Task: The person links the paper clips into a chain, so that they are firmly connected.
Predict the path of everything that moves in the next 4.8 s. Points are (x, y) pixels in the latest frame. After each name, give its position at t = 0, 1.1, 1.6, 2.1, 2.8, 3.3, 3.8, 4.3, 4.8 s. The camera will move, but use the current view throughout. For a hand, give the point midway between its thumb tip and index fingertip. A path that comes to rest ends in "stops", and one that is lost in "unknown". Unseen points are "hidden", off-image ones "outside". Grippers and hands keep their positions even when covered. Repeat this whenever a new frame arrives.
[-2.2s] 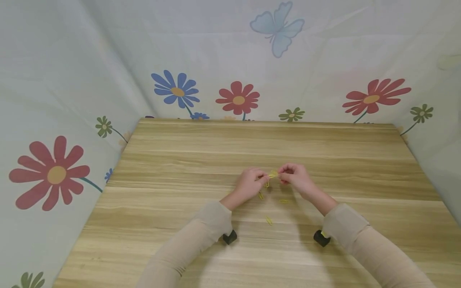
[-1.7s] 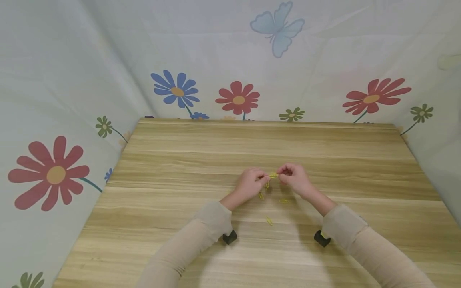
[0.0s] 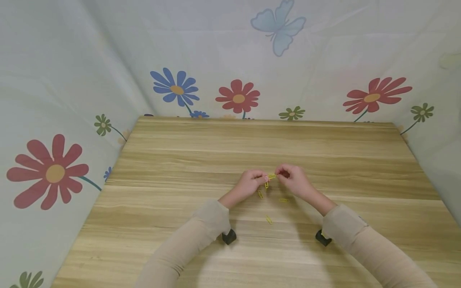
yellow paper clip chain: (267, 182) (267, 181) (265, 178) (265, 180) (273, 178) (268, 180) (261, 175) (256, 172) (254, 172)
yellow paper clip: (273, 176) (272, 175) (274, 172) (274, 174) (276, 177) (275, 177) (267, 170) (260, 168) (258, 168)
left hand: (263, 178) (263, 177) (261, 175) (261, 177) (268, 176) (264, 177) (258, 171) (253, 168) (249, 169)
right hand: (271, 175) (272, 173) (274, 172) (274, 173) (272, 175) (276, 183) (267, 190) (256, 189) (257, 191)

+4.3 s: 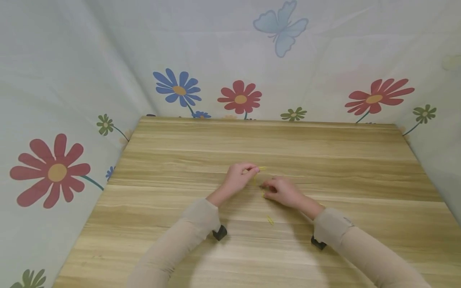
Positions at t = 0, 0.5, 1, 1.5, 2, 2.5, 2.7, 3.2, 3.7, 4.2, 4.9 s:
yellow paper clip chain: (258, 173) (255, 172) (255, 173) (258, 176) (262, 177) (264, 179) (264, 179) (264, 180) (265, 182) (266, 181) (268, 179)
yellow paper clip: (263, 195) (263, 195) (264, 192) (268, 185) (268, 179) (269, 180) (269, 180) (269, 180) (270, 182) (274, 180) (271, 176)
left hand: (254, 168) (250, 169) (249, 171) (252, 174) (256, 175) (258, 178) (258, 178) (259, 179) (260, 180) (259, 181) (262, 177)
right hand: (258, 190) (258, 191) (262, 191) (266, 184) (266, 178) (267, 179) (267, 180) (268, 179) (268, 179) (272, 175) (268, 172)

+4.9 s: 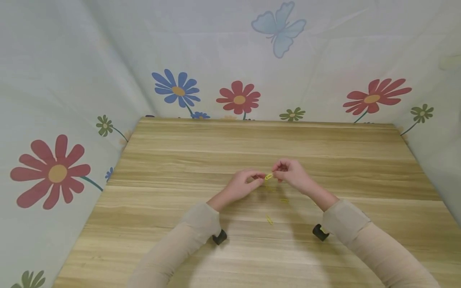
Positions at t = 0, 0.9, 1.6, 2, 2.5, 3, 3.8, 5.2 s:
yellow paper clip: (318, 204) (318, 204) (318, 204) (318, 204) (319, 205) (318, 206) (315, 195) (287, 175)
right hand: (267, 172) (277, 178) (303, 192) (312, 200) (314, 203) (316, 204) (308, 197) (282, 178)

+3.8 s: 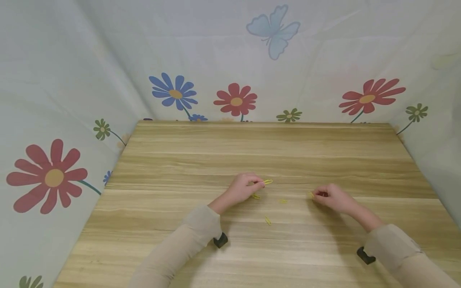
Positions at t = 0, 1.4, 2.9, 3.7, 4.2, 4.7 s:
yellow paper clip: (313, 195) (284, 176) (275, 178) (273, 178) (272, 180) (272, 184)
right hand: (306, 197) (280, 179) (271, 180) (272, 179) (269, 181) (269, 184)

